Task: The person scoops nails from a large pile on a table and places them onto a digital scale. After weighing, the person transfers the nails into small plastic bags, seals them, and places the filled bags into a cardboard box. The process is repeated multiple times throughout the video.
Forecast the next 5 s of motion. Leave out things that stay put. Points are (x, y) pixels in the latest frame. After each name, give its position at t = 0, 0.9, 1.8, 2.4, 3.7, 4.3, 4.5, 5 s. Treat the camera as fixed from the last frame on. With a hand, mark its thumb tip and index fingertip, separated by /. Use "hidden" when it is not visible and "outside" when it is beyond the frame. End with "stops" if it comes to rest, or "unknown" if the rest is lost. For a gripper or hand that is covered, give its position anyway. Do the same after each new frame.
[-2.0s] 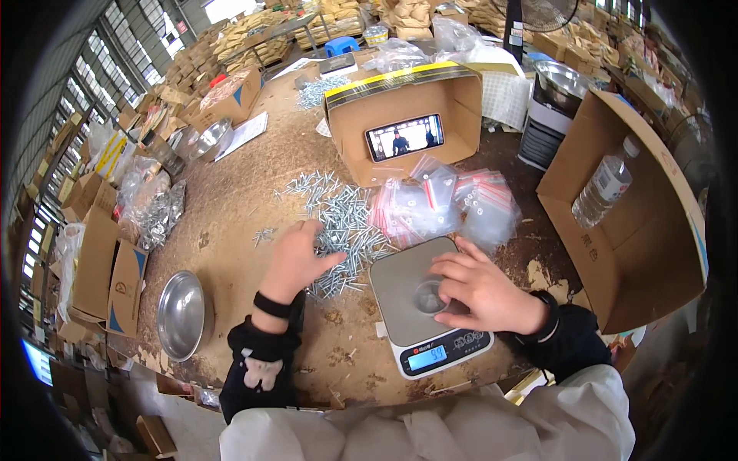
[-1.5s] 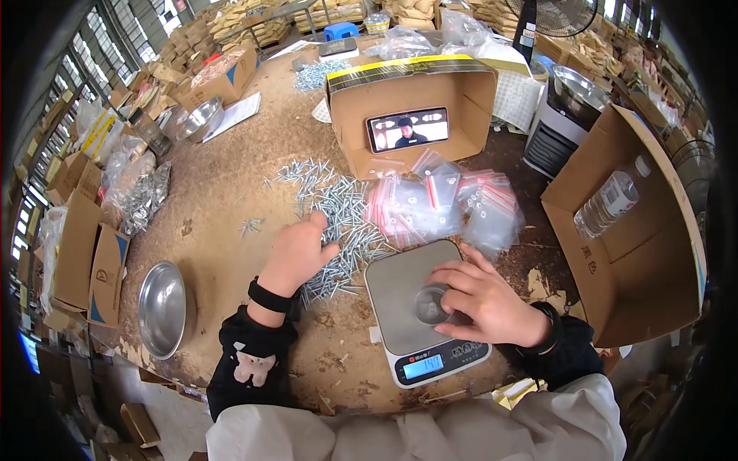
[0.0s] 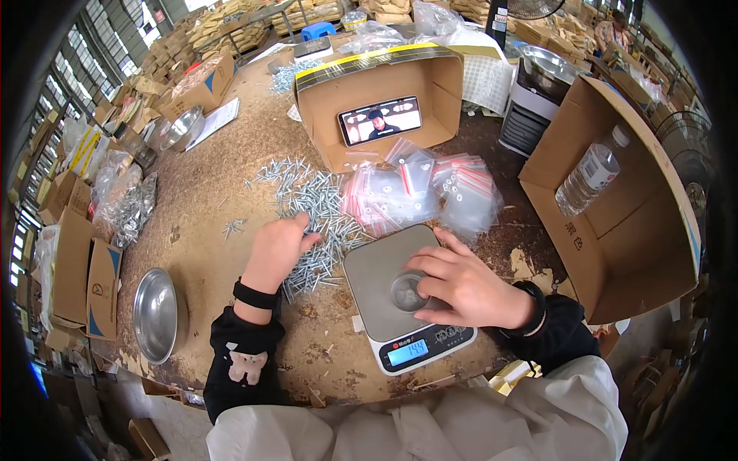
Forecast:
handful of silver nails: hidden (404, 268) (409, 293) stops
small clear zip bag: hidden hidden hidden (484, 216) (437, 330) (435, 371) (417, 359) (411, 358)
left hand: (317, 236)/(299, 230) (414, 270)/(402, 262) (277, 245)/(269, 242) (289, 258)/(285, 256) (428, 360)/(419, 351) (438, 359)/(428, 383) (421, 342)/(407, 366) (428, 382)/(426, 312)
right hand: (424, 314)/(431, 294) (421, 313)/(413, 270) (474, 223)/(478, 214) (476, 211)/(484, 207) (476, 360)/(461, 323) (437, 367)/(445, 353) (441, 371)/(444, 360) (436, 368)/(428, 353)

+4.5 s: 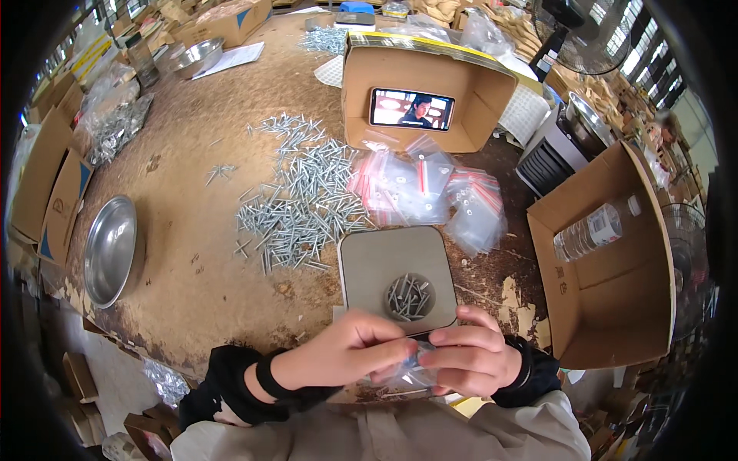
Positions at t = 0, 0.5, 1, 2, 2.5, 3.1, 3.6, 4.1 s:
small clear plastic cup: (409, 297) (409, 297) (411, 297) (471, 290) (444, 294) (415, 297) stops
handful of silver nails: (408, 297) (408, 297) (409, 297) (410, 331) hidden hidden hidden (304, 291)
small clear zip bag: (406, 369) (404, 368) (364, 299) (413, 330) (424, 344) (438, 362) (361, 329) (290, 290)
left hand: (418, 352)/(394, 374) (419, 397)/(434, 321) (373, 305)/(380, 254) (437, 348)/(443, 315) (435, 364)/(474, 312) (422, 367)/(417, 368) (432, 386)/(418, 380) (198, 290)/(208, 279)
right hand: (426, 385)/(434, 374) (426, 382)/(424, 365) (418, 326)/(412, 245) (484, 298)/(454, 244) (426, 349)/(426, 327) (445, 363)/(444, 349) (430, 377)/(431, 368) (448, 350)/(458, 346)

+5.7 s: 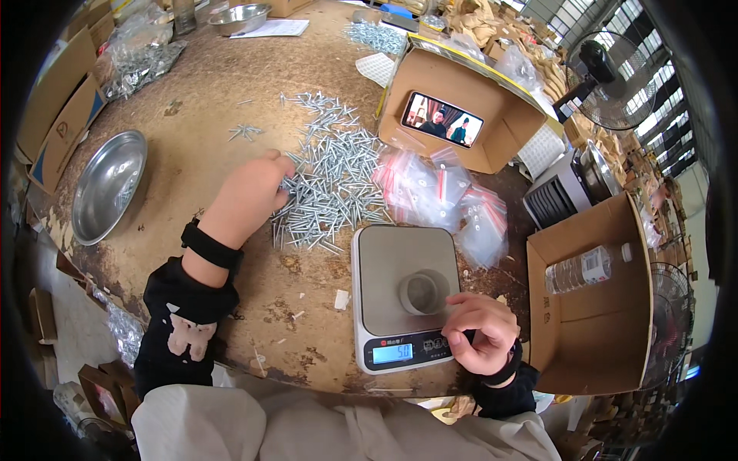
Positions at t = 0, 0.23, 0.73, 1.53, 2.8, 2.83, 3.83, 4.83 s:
handful of silver nails: (286, 183) (284, 182) (383, 231) (430, 297) stops
small clear zip bag: hidden hidden hidden hidden hidden hidden (527, 243) (443, 325)
left hand: (280, 192)/(286, 175) (279, 188)/(286, 175) (389, 238)/(394, 223) (418, 290)/(426, 281) (417, 313)/(417, 300) (417, 312)/(416, 299) (401, 256)/(402, 211) (440, 389)/(429, 368)
right hand: (445, 332)/(453, 330) (444, 332)/(451, 329) (416, 328)/(429, 262) (494, 252)/(503, 229) (475, 257)/(482, 251) (475, 257)/(482, 251) (520, 263)/(511, 260) (444, 365)/(450, 365)

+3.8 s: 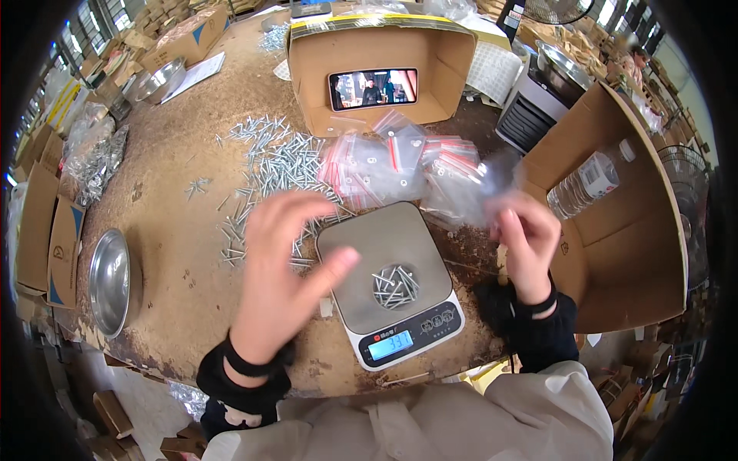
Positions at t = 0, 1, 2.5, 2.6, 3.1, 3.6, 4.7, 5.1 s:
small clear plastic cup: (395, 287) (395, 287) (417, 290) (433, 307) (440, 315) (407, 261) (404, 267) (404, 267)
handful of silver nails: (394, 287) (394, 287) (413, 292) (418, 309) (411, 322) (379, 302) hidden hidden
small clear zip bag: (498, 184) (419, 311) (377, 298) (396, 309) (409, 324) (380, 302) (410, 308) (415, 343)
left hand: (349, 255)/(330, 210) (433, 380)/(417, 359) (381, 309)/(386, 274) (418, 331)/(412, 291) (431, 354)/(436, 304) (419, 326)/(406, 267) (419, 352)/(417, 348) (390, 345)/(387, 341)
right hand: (496, 211)/(486, 211) (428, 355)/(428, 357) (416, 325)/(401, 222) (418, 343)/(400, 240) (440, 348)/(403, 246) (411, 299)/(402, 233) (425, 348)/(429, 340) (431, 354)/(447, 345)

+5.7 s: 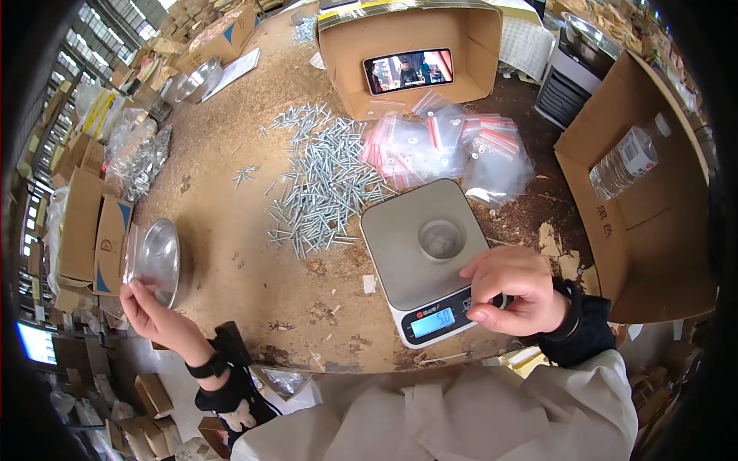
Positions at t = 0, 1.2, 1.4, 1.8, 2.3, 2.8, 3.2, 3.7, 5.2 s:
handful of silver nails: hidden (311, 195) (302, 196) (351, 208) (443, 253) (431, 253) stops
small clear zip bag: hidden hidden hidden hidden hidden (485, 179) (488, 188) (461, 278) (426, 354)
left hand: (134, 283)/(142, 283) (310, 209)/(311, 188) (301, 201)/(302, 184) (356, 215)/(357, 194) (434, 257)/(445, 232) (345, 221)/(340, 198) (326, 233)/(318, 211) (439, 303)/(422, 222) (458, 370)/(473, 325)
right hand: (464, 314)/(482, 307) (471, 261)/(490, 267) (475, 252)/(491, 247) (448, 274)/(442, 200) (442, 278)/(434, 214) (496, 192)/(496, 173) (496, 195)/(501, 191) (515, 271)/(499, 273) (462, 358)/(453, 355)

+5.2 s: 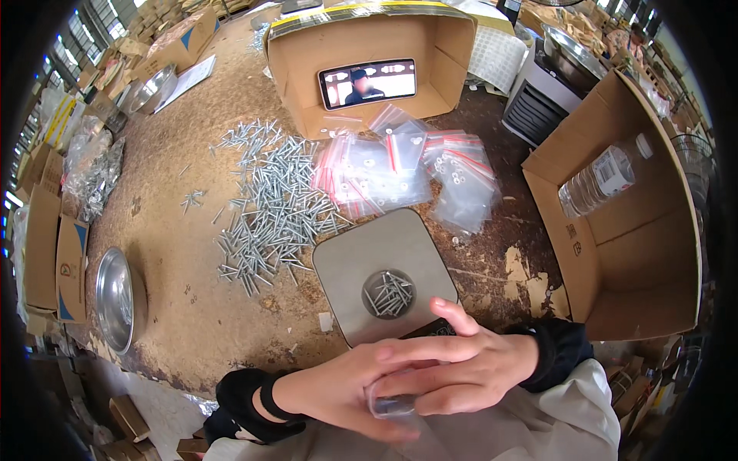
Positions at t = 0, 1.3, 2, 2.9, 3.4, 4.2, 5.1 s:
small clear plastic cup: (389, 294) (406, 317) (458, 331) (406, 289) stops
handful of silver nails: (389, 294) (405, 319) (410, 338) (432, 345) (290, 341) (164, 310) (120, 308)
small clear zip bag: (392, 400) (353, 293) (411, 339) (430, 350) (423, 373) (146, 309) (118, 306)
left hand: (426, 413)/(439, 368) (357, 297)/(361, 276) (438, 367)/(444, 319) (403, 365)/(413, 349) (421, 379)/(419, 375) (104, 317)/(107, 302) (298, 260)/(264, 190)
right hand: (430, 401)/(420, 399) (413, 346)/(388, 260) (456, 365)/(427, 267) (455, 363)/(458, 356) (424, 378)/(430, 370) (460, 357)/(466, 351) (456, 341)/(453, 323)

